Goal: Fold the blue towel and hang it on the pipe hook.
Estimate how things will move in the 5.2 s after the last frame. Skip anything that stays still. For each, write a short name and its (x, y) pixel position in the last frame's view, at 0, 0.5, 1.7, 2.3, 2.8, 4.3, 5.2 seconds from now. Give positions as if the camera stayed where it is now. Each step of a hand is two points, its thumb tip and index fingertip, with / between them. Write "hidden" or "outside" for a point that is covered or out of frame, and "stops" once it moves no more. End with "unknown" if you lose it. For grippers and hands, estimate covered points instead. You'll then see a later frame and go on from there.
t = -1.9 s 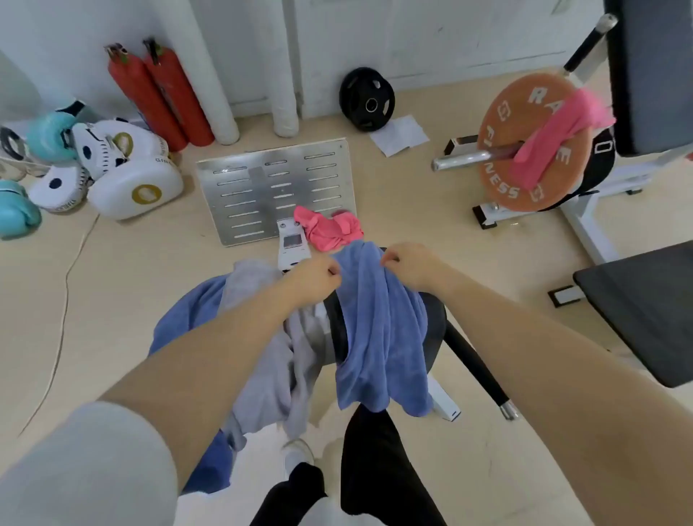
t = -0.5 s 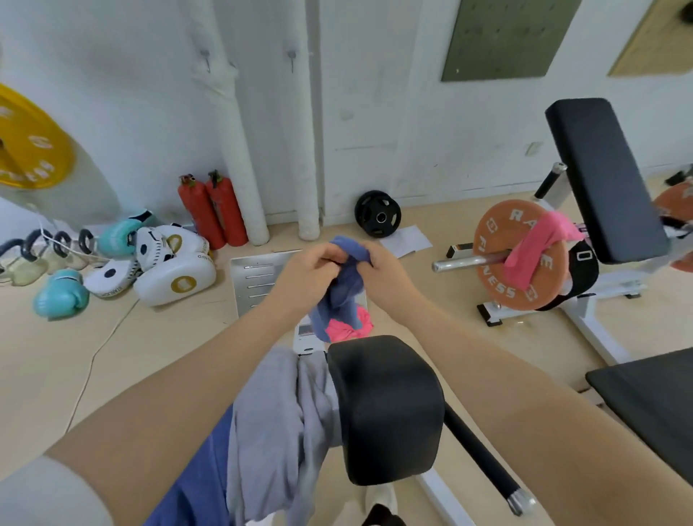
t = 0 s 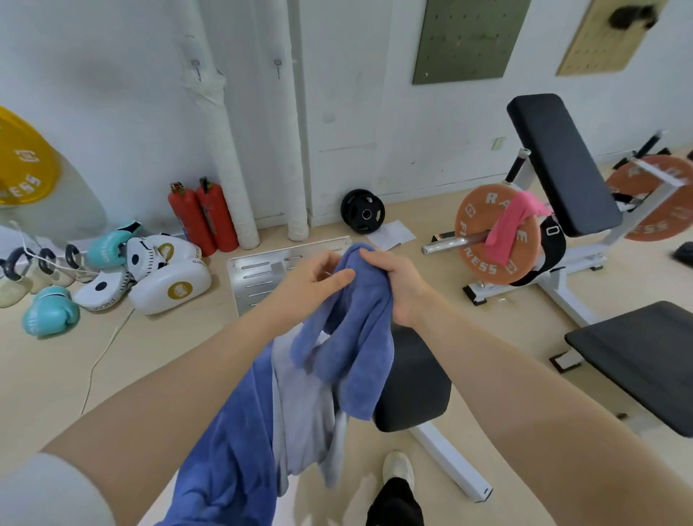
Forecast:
small blue towel: (352, 331) (379, 347) (455, 266) (496, 273) (493, 251) (478, 250) (496, 244)
left hand: (349, 276)/(347, 280) (334, 271)/(342, 284) (416, 201)/(410, 214) (489, 212)/(487, 218) (486, 199)/(479, 213) (467, 197)/(476, 167) (483, 188)/(502, 186)
right hand: (357, 252)/(347, 265) (401, 263)/(395, 261) (507, 211)/(498, 216) (493, 209)/(494, 214) (534, 210)/(527, 220) (474, 195)/(472, 195) (503, 203)/(502, 202)

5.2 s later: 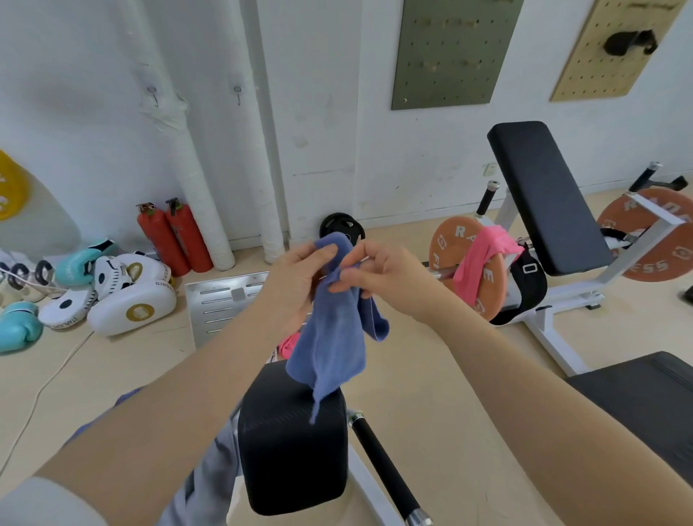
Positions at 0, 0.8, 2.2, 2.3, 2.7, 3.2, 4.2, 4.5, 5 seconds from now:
small blue towel: (336, 323) (351, 342) (341, 329) (341, 327) (295, 331) (239, 284) (280, 418) (280, 448) (285, 408)
left hand: (334, 251)/(348, 251) (334, 250)/(338, 272) (291, 232)/(306, 242) (286, 242)/(297, 249) (233, 250)/(231, 258) (176, 242)/(179, 242) (177, 423)/(185, 420) (193, 468)/(193, 470) (197, 379)/(211, 378)
right hand: (345, 273)/(343, 272) (337, 258)/(346, 261) (347, 296)/(354, 303) (354, 295)/(367, 306) (343, 305)/(345, 300) (321, 240)/(313, 239) (369, 422)/(358, 422) (372, 465)/(360, 470) (347, 369)/(347, 378)

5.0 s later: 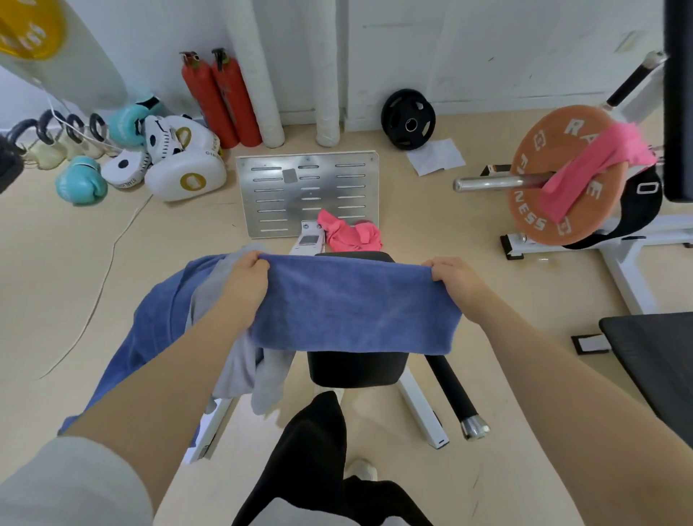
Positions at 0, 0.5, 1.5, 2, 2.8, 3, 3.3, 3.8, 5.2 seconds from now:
small blue towel: (355, 305) (356, 313) (355, 297) (377, 292) (344, 183) (356, 85) (368, 175) (358, 315) (352, 292)
left hand: (264, 261)/(278, 262) (364, 253)/(366, 259) (404, 254)/(407, 254) (429, 230)/(418, 243) (336, 88)/(340, 94) (329, 38)/(333, 43) (344, 178)/(343, 184) (332, 313)/(342, 315) (341, 271)/(346, 241)
right hand: (429, 277)/(424, 285) (407, 274)/(410, 277) (417, 246)/(422, 235) (440, 245)/(444, 242) (419, 141)/(421, 124) (422, 94)/(423, 74) (430, 200)/(425, 186) (412, 325)/(417, 327) (378, 256)/(377, 247)

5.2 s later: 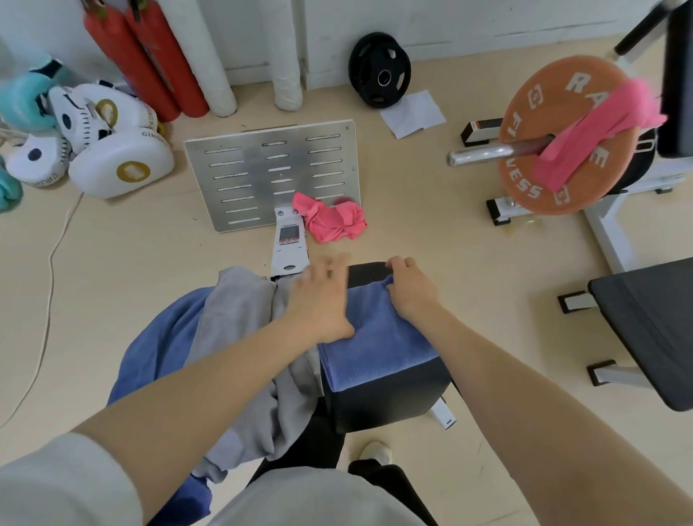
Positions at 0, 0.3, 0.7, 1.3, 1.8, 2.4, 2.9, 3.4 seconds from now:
small blue towel: (374, 336) (369, 339) (375, 327) (370, 337) (235, 414) outside outside outside
left hand: (362, 321)/(359, 277) (401, 353)/(376, 294) (389, 376)/(353, 289) (365, 407)/(347, 345) (184, 520)/(166, 418) outside outside outside
right hand: (395, 284)/(391, 270) (384, 275)/(377, 262) (410, 306)/(421, 297) (393, 376)/(398, 349) (133, 485)/(128, 455) outside outside outside

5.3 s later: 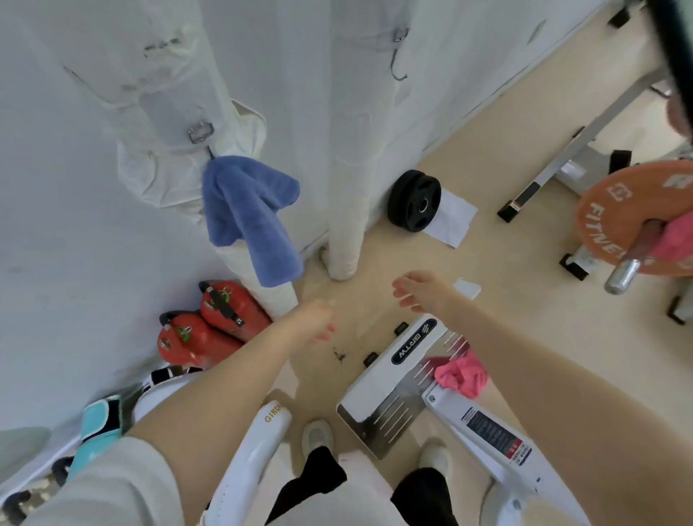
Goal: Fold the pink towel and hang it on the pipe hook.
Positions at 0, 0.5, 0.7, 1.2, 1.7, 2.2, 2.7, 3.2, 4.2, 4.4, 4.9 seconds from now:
pink towel: (462, 374) (462, 374) (462, 374) (469, 365) (480, 355) (535, 400) (555, 465) (607, 468) outside outside outside
left hand: (327, 308)/(330, 311) (477, 326)/(480, 327) (482, 332)/(487, 332) (447, 353)/(455, 355) (456, 352)/(465, 353) (561, 383)/(554, 378) (637, 425)/(688, 446) outside outside outside outside
right hand: (397, 282)/(390, 289) (536, 342)/(529, 346) (527, 356)/(521, 361) (459, 377)/(456, 379) (477, 364)/(473, 359) (576, 376)/(580, 378) (656, 381)/(621, 352) (669, 484)/outside outside outside outside

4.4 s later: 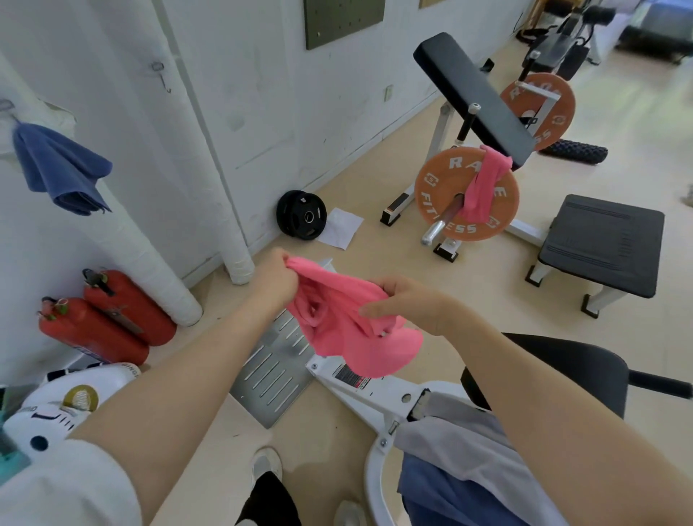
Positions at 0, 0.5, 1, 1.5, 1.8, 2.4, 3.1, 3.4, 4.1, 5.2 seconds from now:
pink towel: (352, 320) (377, 386) (370, 365) (296, 369) (283, 355) (218, 282) (177, 272) (184, 293) (205, 246) (254, 200)
left hand: (287, 268)/(294, 262) (365, 333)/(349, 340) (275, 353)/(281, 341) (265, 311)/(262, 312) (269, 298)/(266, 299) (210, 239)/(222, 244) (152, 207)/(166, 209) (147, 210)/(157, 222) (174, 208)/(178, 213) (194, 191)/(199, 187)
right hand: (357, 317)/(354, 312) (392, 346)/(386, 345) (408, 314)/(406, 306) (353, 321)/(349, 326) (275, 310)/(268, 323) (207, 252)/(201, 254) (175, 267)/(179, 268) (253, 280)/(254, 278) (227, 227)/(244, 227) (312, 161)/(312, 158)

